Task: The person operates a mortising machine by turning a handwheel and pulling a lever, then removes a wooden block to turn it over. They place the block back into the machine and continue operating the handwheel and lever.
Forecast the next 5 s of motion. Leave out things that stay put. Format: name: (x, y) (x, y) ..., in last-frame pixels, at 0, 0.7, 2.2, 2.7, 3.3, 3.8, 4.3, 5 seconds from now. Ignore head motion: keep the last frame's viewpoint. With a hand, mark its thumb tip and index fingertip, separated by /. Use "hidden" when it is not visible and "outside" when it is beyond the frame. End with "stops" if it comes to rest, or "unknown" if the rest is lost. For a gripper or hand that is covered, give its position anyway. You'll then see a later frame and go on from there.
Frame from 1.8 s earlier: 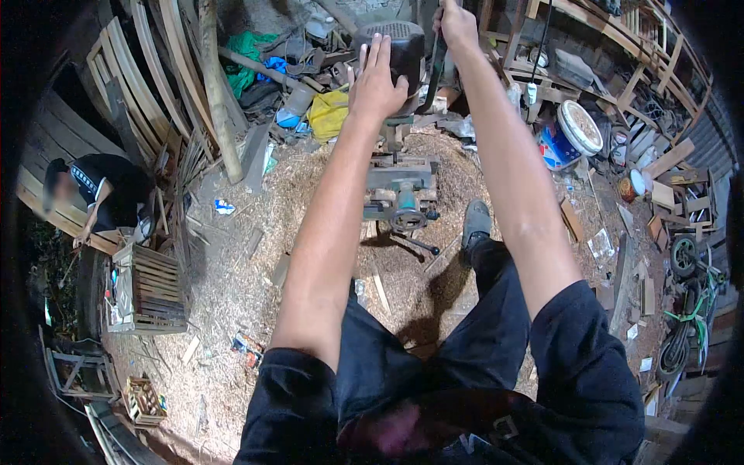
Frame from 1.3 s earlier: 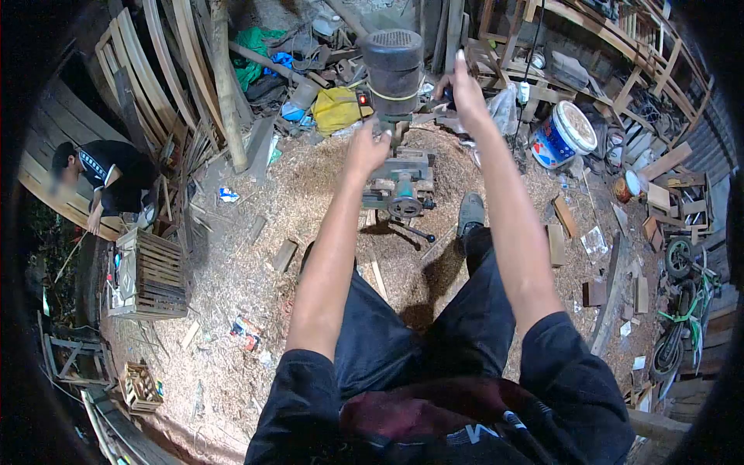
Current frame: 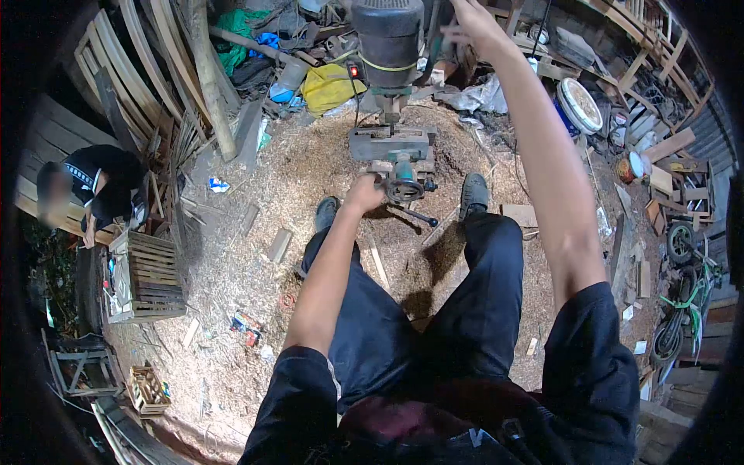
long mortiser feed lever: (435, 35) (435, 35) (427, 50) (430, 76) (429, 79) (433, 42) (423, 46) (423, 46)
left hand: (384, 187)/(378, 181) (397, 192)/(389, 177) (398, 170)/(396, 162) (404, 172)/(405, 162) (394, 167)/(397, 156) (392, 171)/(389, 163) (397, 190)/(389, 180) (397, 197)/(391, 181)
right hand: outside/(451, 5) (431, 220)/(436, 221) (458, 15)/(447, 27) (454, 70)/(447, 84) (456, 95)/(448, 105) (457, 18)/(445, 19) (430, 213)/(435, 216) (426, 227)/(429, 229)

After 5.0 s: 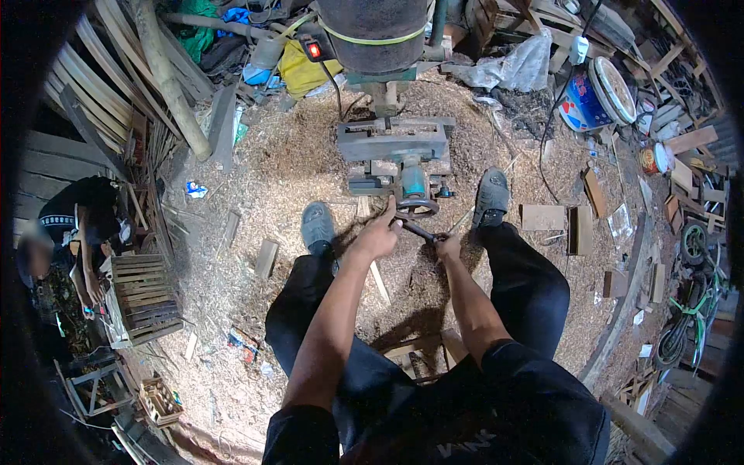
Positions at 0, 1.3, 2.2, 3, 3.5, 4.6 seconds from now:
long mortiser feed lever: (439, 21) outside (501, 117) (481, 90) (436, 17) (436, 17)
black table crank with knob: (420, 230) (416, 245) (416, 245) (426, 243) (415, 242) (412, 228)
left hand: (398, 224)/(389, 199) (387, 187)/(387, 173) (416, 224)/(417, 212) (424, 235)/(388, 200) (400, 242)/(389, 198) (404, 237)/(389, 200)

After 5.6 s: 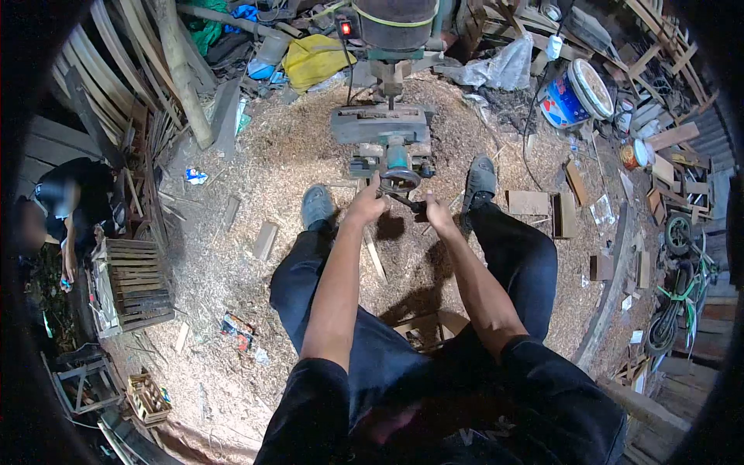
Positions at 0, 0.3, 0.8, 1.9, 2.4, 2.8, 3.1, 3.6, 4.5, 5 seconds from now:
left hand: (386, 198)/(372, 172) (384, 177)/(369, 149) (364, 89)/(349, 66) (377, 168)/(381, 175) (375, 168)/(381, 173) (374, 169)/(385, 171) (369, 172)/(381, 177) (375, 169)/(384, 172) (387, 162)/(383, 171) (393, 161)/(386, 166)
right hand: (427, 190)/(425, 205) (430, 177)/(431, 184) (415, 107)/(415, 102) (408, 163)/(413, 165) (410, 164)/(410, 166) (405, 161)/(413, 163) (406, 161)/(412, 163) (404, 158)/(411, 158) (412, 170)/(406, 173) (413, 169)/(410, 170)

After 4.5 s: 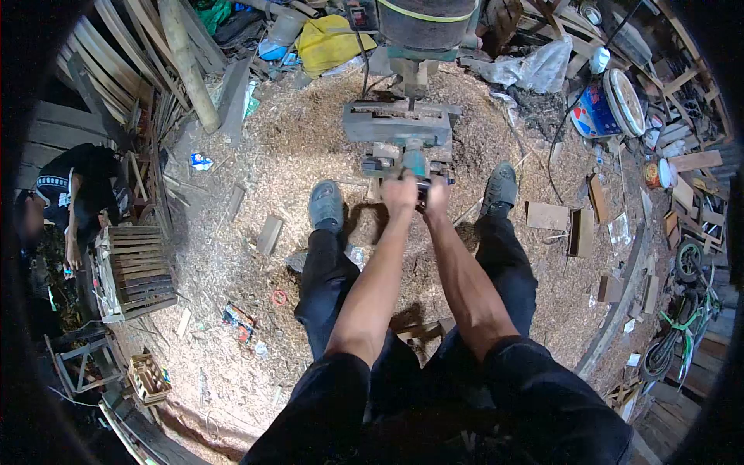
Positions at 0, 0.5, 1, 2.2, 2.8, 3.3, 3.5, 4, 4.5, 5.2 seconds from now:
grey slotted wooden block: (395, 123) (395, 123) (395, 123) (402, 120) (460, 128) (538, 132) (548, 154) (482, 283) (479, 320) (456, 333)
left hand: (403, 171)/(398, 179) (410, 171)/(401, 174) (388, 165)/(399, 172) (350, 116)/(342, 120) (414, 124)/(418, 125) (472, 139)/(469, 126) (441, 160)/(443, 156) (357, 281)/(342, 214) (380, 317)/(342, 256) (382, 314)/(344, 256)
right hand: (429, 176)/(422, 178) (431, 177)/(428, 177) (446, 179)/(449, 180) (438, 114)/(451, 120) (498, 120)/(504, 131) (581, 139)/(581, 134) (611, 169)/(605, 165) (541, 350)/(608, 273) (543, 333)/(598, 299) (531, 369)/(594, 350)

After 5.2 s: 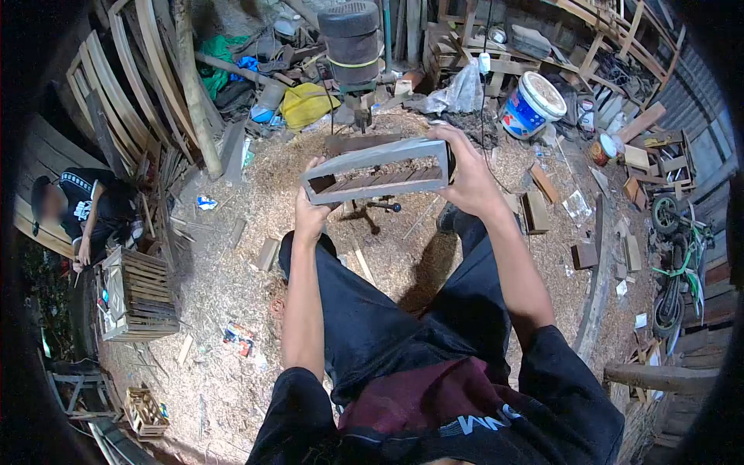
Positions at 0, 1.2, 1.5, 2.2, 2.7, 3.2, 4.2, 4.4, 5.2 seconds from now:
grey slotted wooden block: (377, 171) (393, 191) (397, 193) (408, 189) (400, 175) (393, 170) (388, 199) (395, 192) (411, 166)
left hand: (344, 197)/(322, 161) (362, 205)/(357, 177) (365, 209)/(367, 181) (379, 206)/(363, 180) (373, 198)/(349, 176) (366, 200)/(341, 179) (334, 193)/(351, 199) (344, 195)/(358, 206) (369, 194)/(387, 200)
right hand: (430, 183)/(434, 132) (411, 191)/(419, 185) (414, 195)/(417, 185) (432, 183)/(434, 181) (438, 163)/(439, 159) (454, 149)/(460, 145) (435, 175)/(440, 185) (440, 171)/(442, 172) (422, 164)/(450, 141)

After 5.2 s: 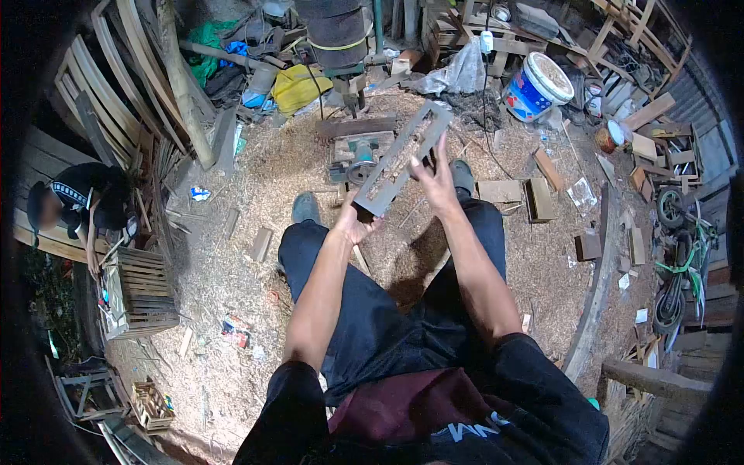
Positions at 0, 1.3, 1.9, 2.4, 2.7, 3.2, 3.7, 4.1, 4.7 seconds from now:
grey slotted wooden block: (402, 158) (366, 178) (366, 162) (415, 131) (415, 127) (411, 127) (383, 122) (362, 126) (358, 127)
left hand: (358, 188)/(378, 194) (323, 175)/(326, 170) (314, 174)/(324, 169) (322, 140)/(332, 148) (362, 147)/(355, 155) (372, 159)/(366, 154) (375, 163)/(370, 163) (377, 165)/(372, 163) (352, 166)/(351, 170)
right hand: (413, 158)/(446, 130) (406, 199)/(418, 153) (412, 159)/(421, 153) (447, 127)/(459, 137) (439, 124)/(461, 138) (434, 122)/(448, 132) (401, 111)/(417, 124) (379, 117)/(396, 127) (386, 146)/(391, 147)

